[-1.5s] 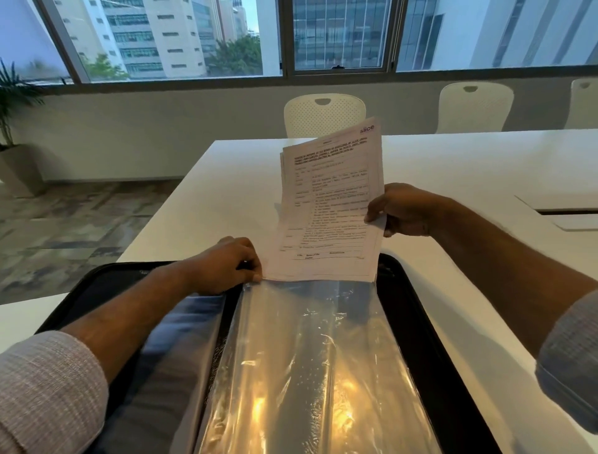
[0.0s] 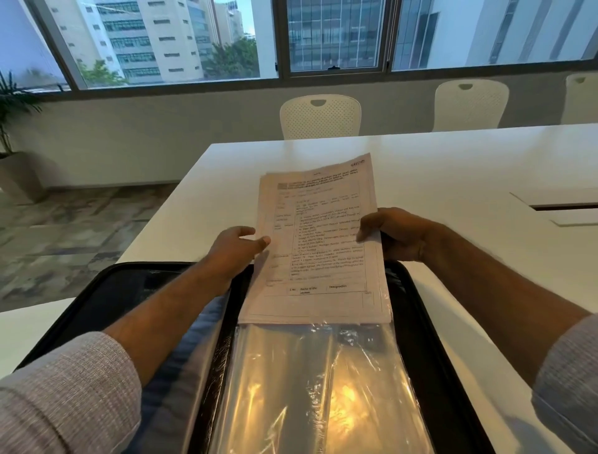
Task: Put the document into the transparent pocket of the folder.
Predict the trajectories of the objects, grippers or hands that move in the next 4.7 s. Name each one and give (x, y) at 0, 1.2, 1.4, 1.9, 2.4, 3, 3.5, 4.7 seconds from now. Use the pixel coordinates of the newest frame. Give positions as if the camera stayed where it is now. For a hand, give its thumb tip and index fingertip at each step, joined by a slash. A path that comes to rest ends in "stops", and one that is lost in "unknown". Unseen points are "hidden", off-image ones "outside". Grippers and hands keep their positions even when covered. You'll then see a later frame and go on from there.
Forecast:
printed paper document: (318, 242) (309, 272) (311, 270) (307, 247) (309, 258) (305, 275) (310, 296) (316, 349)
left hand: (270, 236)/(258, 231) (271, 283)/(265, 255) (268, 286)/(260, 259) (281, 263)/(264, 242) (260, 250)/(262, 244) (262, 249)/(261, 243) (261, 241)/(261, 231) (323, 254)/(325, 262)
right hand: (357, 243)/(341, 219) (350, 276)/(351, 269) (352, 283)/(353, 254) (353, 271)/(355, 252) (346, 269)/(350, 244) (342, 264)/(348, 237) (344, 270)/(349, 242) (346, 269)/(356, 235)

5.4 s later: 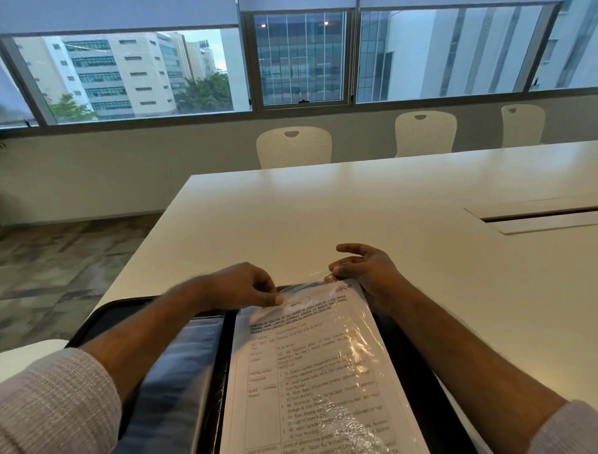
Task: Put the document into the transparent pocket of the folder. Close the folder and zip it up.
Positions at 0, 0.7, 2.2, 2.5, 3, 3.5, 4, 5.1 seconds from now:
printed paper document: (313, 374) (321, 393) (321, 393) (321, 393) (321, 393) (321, 393) (321, 393) hidden
black zippered portfolio folder: (224, 393) (224, 393) (224, 393) (224, 393) (242, 377) (227, 407) (336, 340) (338, 367)
left hand: (283, 299)/(277, 302) (271, 295)/(258, 288) outside/(244, 379) outside outside outside outside outside
right hand: (334, 275)/(336, 252) (355, 314)/(360, 294) (345, 437)/(356, 354) outside outside outside outside/(375, 453) outside

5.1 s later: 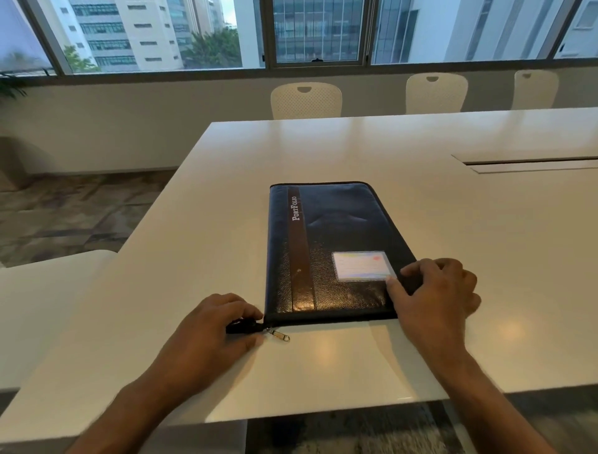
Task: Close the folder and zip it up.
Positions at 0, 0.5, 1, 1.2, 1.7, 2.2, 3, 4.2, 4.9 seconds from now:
left hand: (265, 338)/(268, 319) (260, 325)/(265, 322) (258, 324)/(265, 318) (250, 322)/(257, 316) (247, 323)/(255, 316) (250, 325)/(258, 320) (329, 314)/(332, 290) (334, 304)/(333, 289) (324, 305)/(329, 289)
right hand: (390, 278)/(405, 276) (258, 331)/(270, 320) (276, 316)/(281, 329) (297, 315)/(301, 331) (330, 315)/(335, 332) (359, 315)/(364, 331) (355, 315)/(362, 327) (354, 313)/(362, 323) (393, 309)/(404, 325)

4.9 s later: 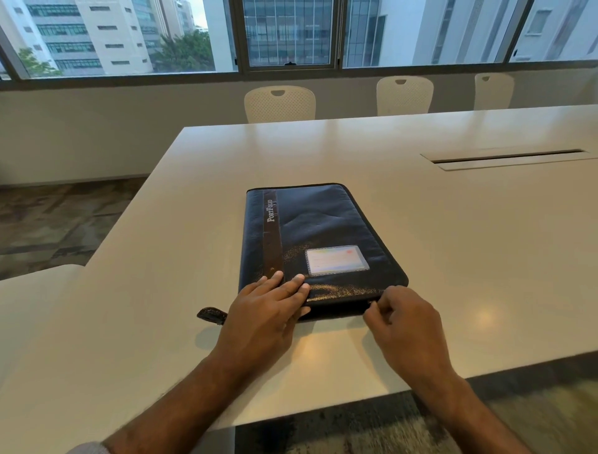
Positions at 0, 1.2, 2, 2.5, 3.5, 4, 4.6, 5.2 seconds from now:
black zippered portfolio folder: (313, 245) (318, 248) (314, 256) (307, 259) (308, 262) (308, 263) (308, 263) (315, 279)
left hand: (302, 306)/(306, 290) (358, 307)/(342, 282) (343, 329)/(337, 311) (344, 326)/(339, 322) (286, 273)/(235, 247) (280, 281)/(238, 246) (282, 281)/(237, 244) (282, 299)/(240, 256)
right hand: (368, 305)/(378, 320) (405, 298)/(407, 307) (407, 276)/(408, 281) (407, 285)/(409, 292) (387, 252)/(391, 258) (370, 235)/(375, 238) (364, 224)/(367, 227) (371, 240)/(369, 247)

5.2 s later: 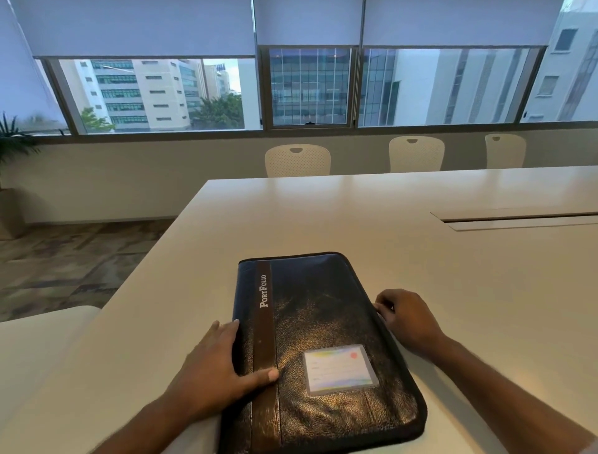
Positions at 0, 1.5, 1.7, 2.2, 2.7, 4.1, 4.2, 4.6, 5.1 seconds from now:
left hand: (278, 369)/(242, 315) (268, 313)/(243, 280) stops
right hand: (375, 304)/(374, 312) (348, 253)/(348, 255) (346, 251)/(343, 252) (330, 246)/(327, 247) (298, 250)/(296, 250) (259, 251)/(258, 254) (257, 252)/(256, 255) (256, 251)/(253, 256) (271, 246)/(270, 242)

